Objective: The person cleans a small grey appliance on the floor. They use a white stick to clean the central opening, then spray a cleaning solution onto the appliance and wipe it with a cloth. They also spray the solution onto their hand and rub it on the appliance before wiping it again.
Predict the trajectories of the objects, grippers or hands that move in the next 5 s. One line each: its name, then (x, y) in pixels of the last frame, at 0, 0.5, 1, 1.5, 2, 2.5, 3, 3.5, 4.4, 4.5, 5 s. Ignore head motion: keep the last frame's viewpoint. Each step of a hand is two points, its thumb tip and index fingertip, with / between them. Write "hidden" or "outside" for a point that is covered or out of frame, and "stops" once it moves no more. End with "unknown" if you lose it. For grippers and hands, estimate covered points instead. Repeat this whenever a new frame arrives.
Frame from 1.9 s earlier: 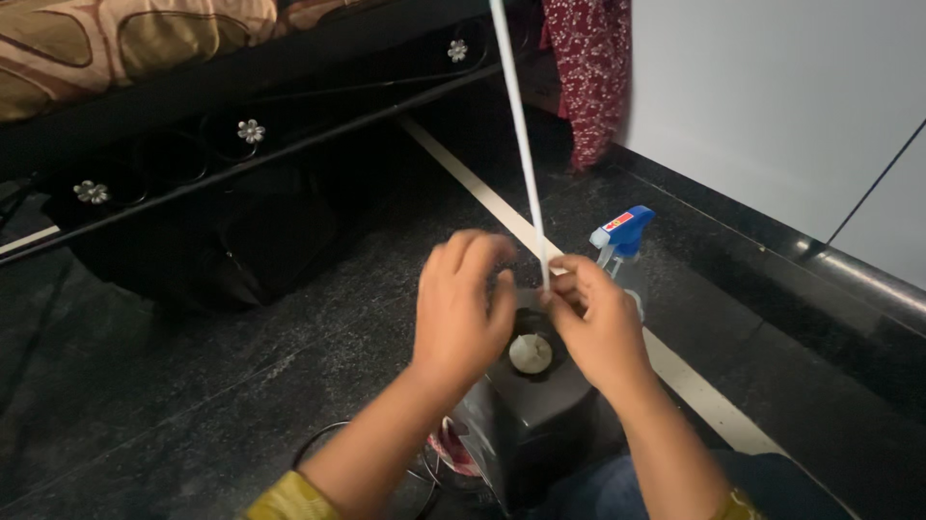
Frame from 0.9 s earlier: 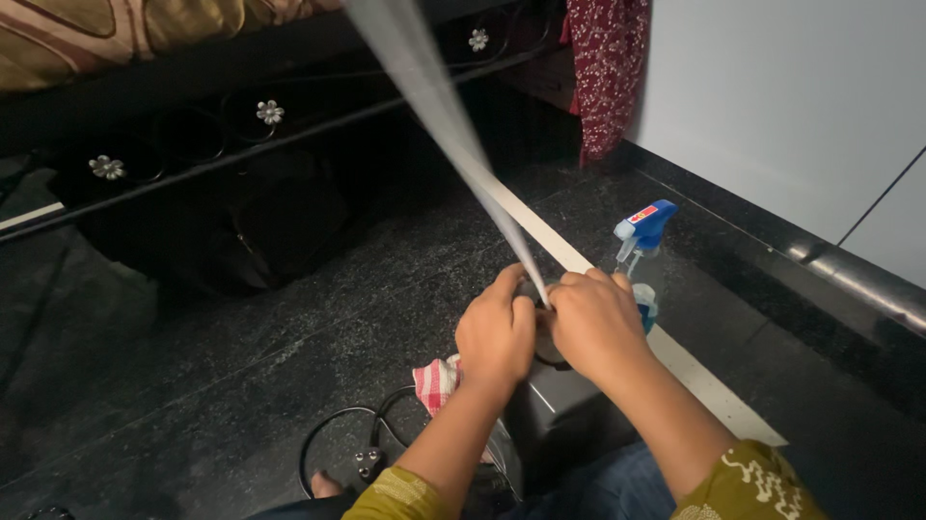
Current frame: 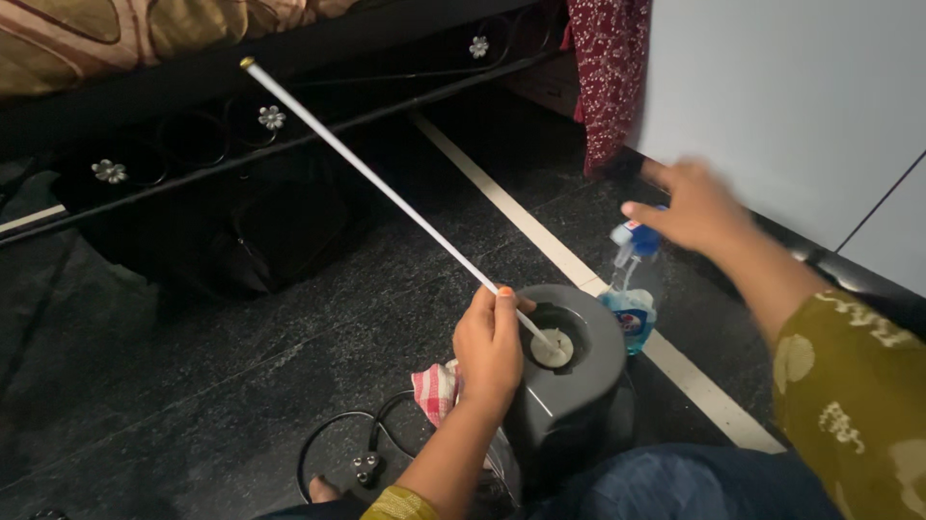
thin white stick: (398, 202) (422, 192) (341, 293) (433, 383) stops
blue spray bottle: (629, 286) (615, 288) (706, 233) (716, 354) (533, 418) (515, 423) (461, 421) (443, 418) (476, 461) (497, 452) (684, 411)
left hand: (503, 290)/(519, 303) (507, 296)/(523, 312) (386, 331)/(401, 340) (404, 372)/(389, 359) (369, 202)/(478, 247) (444, 281)/(432, 227) (421, 345)/(442, 339) (410, 354)/(406, 362) (418, 437)/(507, 351) (471, 402)/(532, 342) (491, 346)/(489, 324)
right hand: (621, 202)/(648, 161) (589, 278)/(622, 241) (648, 230)/(685, 195) (696, 273)/(614, 194) (482, 332)/(445, 315) (451, 347)/(441, 324) (456, 352)/(428, 335) (414, 412)/(412, 359) (469, 472)/(425, 386) (481, 462)/(430, 386) (607, 376)/(565, 340)

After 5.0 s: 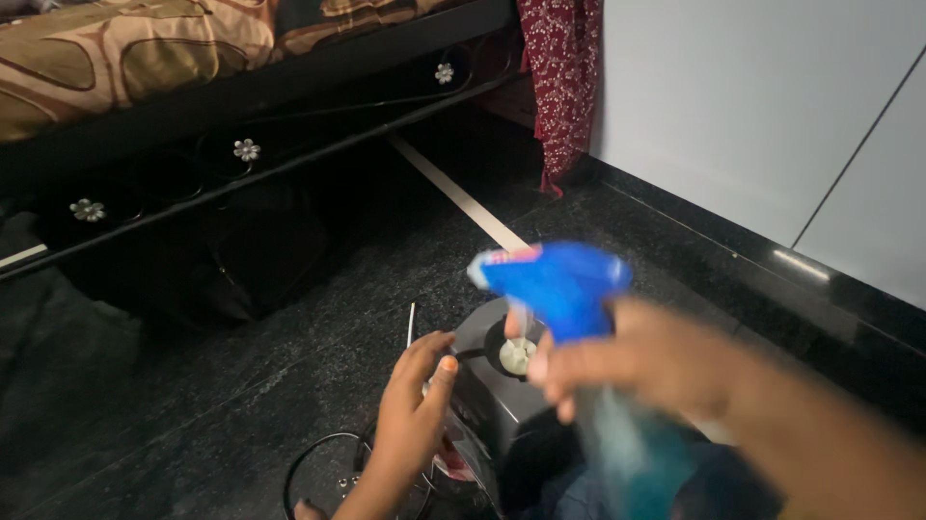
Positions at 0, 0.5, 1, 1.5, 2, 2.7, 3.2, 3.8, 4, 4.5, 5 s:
blue spray bottle: (608, 404) (819, 350) (759, 320) (640, 296) (620, 295) (685, 313) (735, 274) (741, 302) (735, 301) (746, 305) (746, 305)
red and white checked cloth: (451, 456) (451, 456) (451, 456) (451, 456) (451, 456) (451, 456) (434, 416) (441, 421) (432, 416) (430, 424) (422, 441)
left hand: (455, 357)/(455, 336) (509, 317)/(496, 292) (481, 320)/(484, 298) (462, 322)/(463, 295) (460, 321)/(463, 296) (458, 321)/(463, 298) (408, 415)/(392, 406) (424, 416)/(417, 410) (411, 409)/(410, 407) (413, 415)/(410, 413) (371, 420)/(373, 429)
right hand: (545, 378)/(514, 346) (676, 331)/(684, 319) (608, 312)/(622, 306) (537, 307)/(550, 298) (533, 319)/(547, 307) (587, 348)/(589, 332) (675, 233)/(673, 205) (729, 274)/(745, 241) (735, 276)/(756, 242) (696, 371)/(727, 322) (549, 438)/(511, 365)

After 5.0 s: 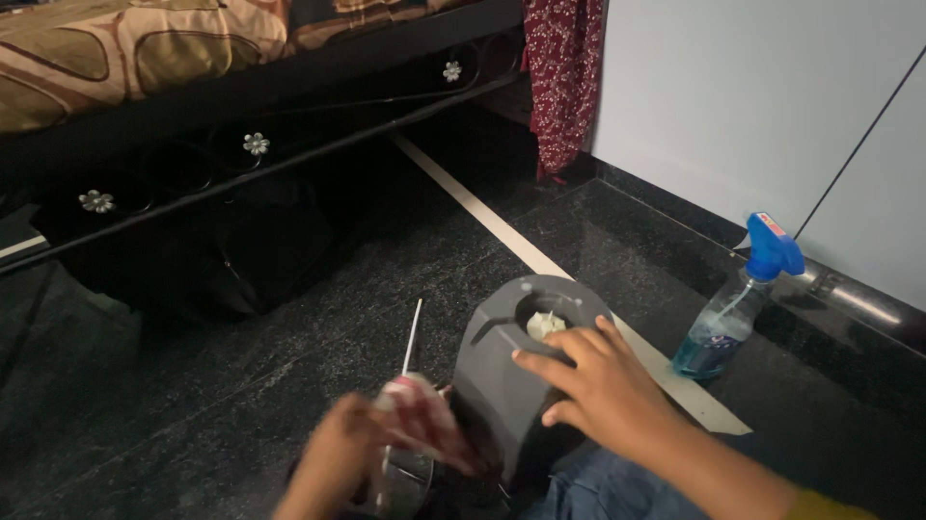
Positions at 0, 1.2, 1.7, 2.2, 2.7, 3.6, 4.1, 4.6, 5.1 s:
red and white checked cloth: (427, 423) (507, 423) (628, 401) (587, 423) (586, 411) (579, 359) (571, 362) (577, 351) (596, 426)
left hand: (374, 407)/(375, 416) (407, 413)/(399, 383) (467, 337)/(458, 315) (460, 346)/(449, 336) (461, 345)/(450, 338) (464, 349)/(461, 332) (468, 352)/(460, 332) (465, 346)/(459, 327) (466, 308)/(475, 301)
right hand: (547, 423)/(512, 353) (573, 397)/(582, 380) (557, 329)/(557, 315) (487, 334)/(479, 321) (463, 325)/(467, 324) (480, 381)/(480, 349) (482, 402)/(476, 356) (482, 396)/(476, 351) (541, 312)/(537, 283)

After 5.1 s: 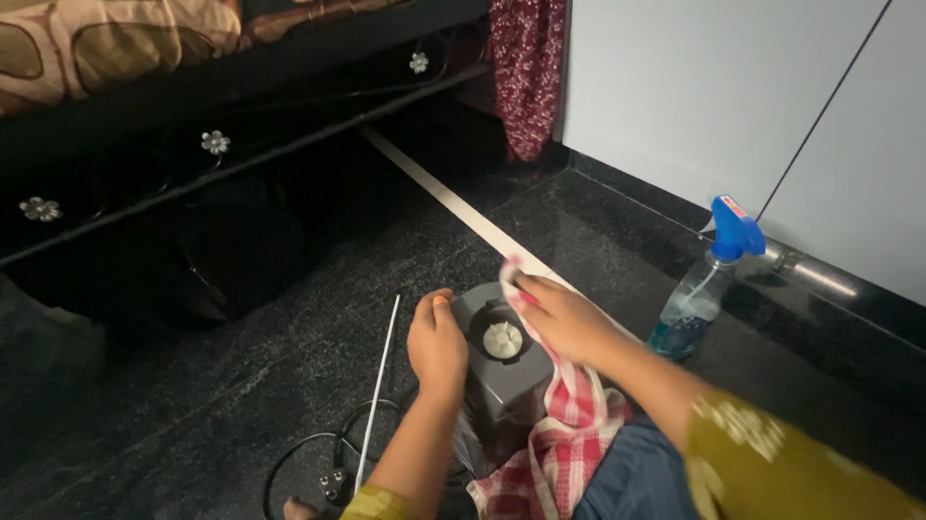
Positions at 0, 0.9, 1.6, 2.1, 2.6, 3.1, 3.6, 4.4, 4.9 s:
red and white checked cloth: (567, 412) (562, 439) (574, 418) (552, 392) (566, 403) (563, 412) (584, 404) (557, 420) (567, 415)
left hand: (438, 300)/(447, 293) (442, 312)/(432, 292) (443, 312)/(438, 289) (441, 312)/(439, 292) (421, 307)/(419, 298) (438, 306)/(431, 307) (429, 315)/(430, 307) (386, 330)/(388, 320) (425, 319)/(415, 306)
right hand: (512, 301)/(509, 271) (464, 317)/(459, 315) (491, 282)/(499, 295) (503, 376)/(504, 335) (487, 267)/(497, 287) (457, 296)/(469, 302) (522, 279)/(509, 293) (431, 329)/(424, 308) (560, 317)/(548, 293)

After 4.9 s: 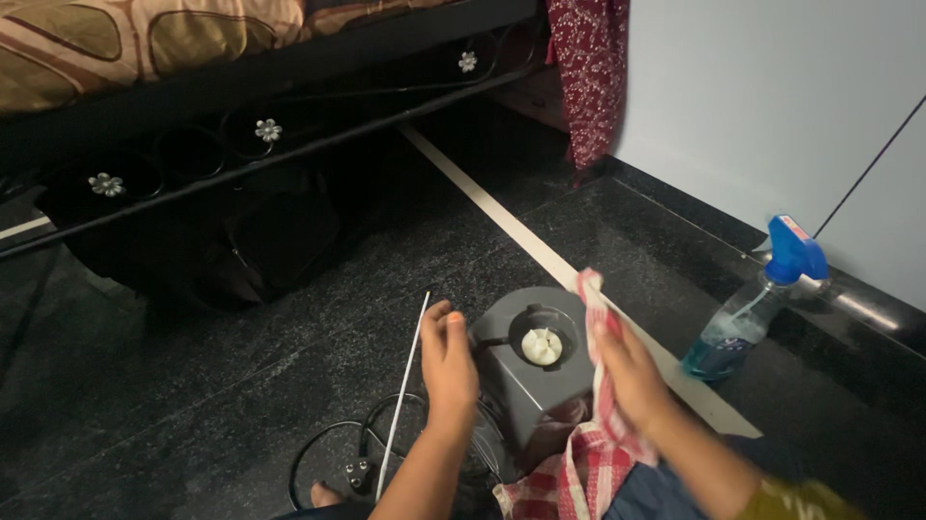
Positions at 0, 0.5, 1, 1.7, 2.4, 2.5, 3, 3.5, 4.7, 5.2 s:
red and white checked cloth: (596, 426) (482, 430) (455, 350) (406, 373) (415, 412) (425, 433) (313, 306) (346, 321) (369, 479) (369, 479)
left hand: (459, 315)/(448, 302) (467, 378)/(478, 388) (438, 333)/(461, 322) (345, 289)/(366, 281) (283, 324)/(257, 243) (402, 374)/(372, 274) (344, 323)/(319, 282) (345, 348)/(335, 303) (431, 328)/(418, 298) (452, 340)/(446, 315)
right hand: (596, 326)/(584, 300) (517, 356)/(479, 352) (466, 328)/(445, 243) (408, 458)/(400, 447) (429, 340)/(417, 359) (384, 351)/(378, 375) (324, 351)/(293, 323) (341, 368)/(319, 303) (752, 277)/(802, 240) (741, 279)/(774, 261)

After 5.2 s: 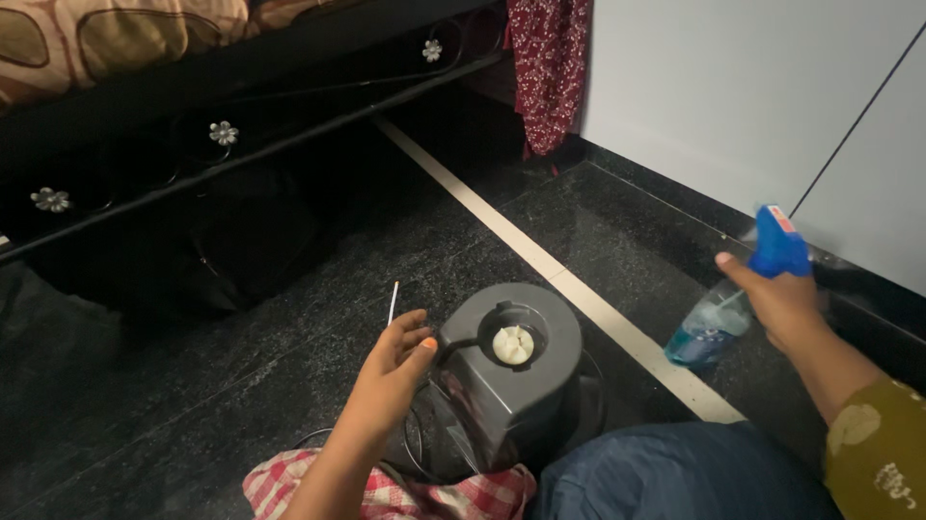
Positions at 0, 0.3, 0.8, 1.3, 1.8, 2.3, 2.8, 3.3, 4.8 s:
blue spray bottle: (735, 293) (783, 294) (783, 353) (716, 398) (697, 395) (697, 379) (689, 379) (707, 330) (792, 310)
red and white checked cloth: (398, 493) (398, 493) (398, 493) (398, 493) (398, 493) (398, 493) (398, 493) (398, 493) (424, 496)
left hand: (428, 341)/(422, 315) (426, 336)/(426, 315) (423, 301)/(456, 288) (412, 294)/(446, 251) (414, 298)/(445, 255) (419, 297)/(450, 260) (431, 296)/(462, 268) (408, 303)/(439, 268) (337, 312)/(380, 268)
right hand: (724, 259)/(756, 239) (753, 251)/(763, 238) (661, 304)/(655, 276) (538, 374)/(552, 357) (528, 392)/(543, 372) (526, 372)/(539, 342) (546, 371)/(552, 339) (604, 308)/(591, 283) outside/(448, 508)

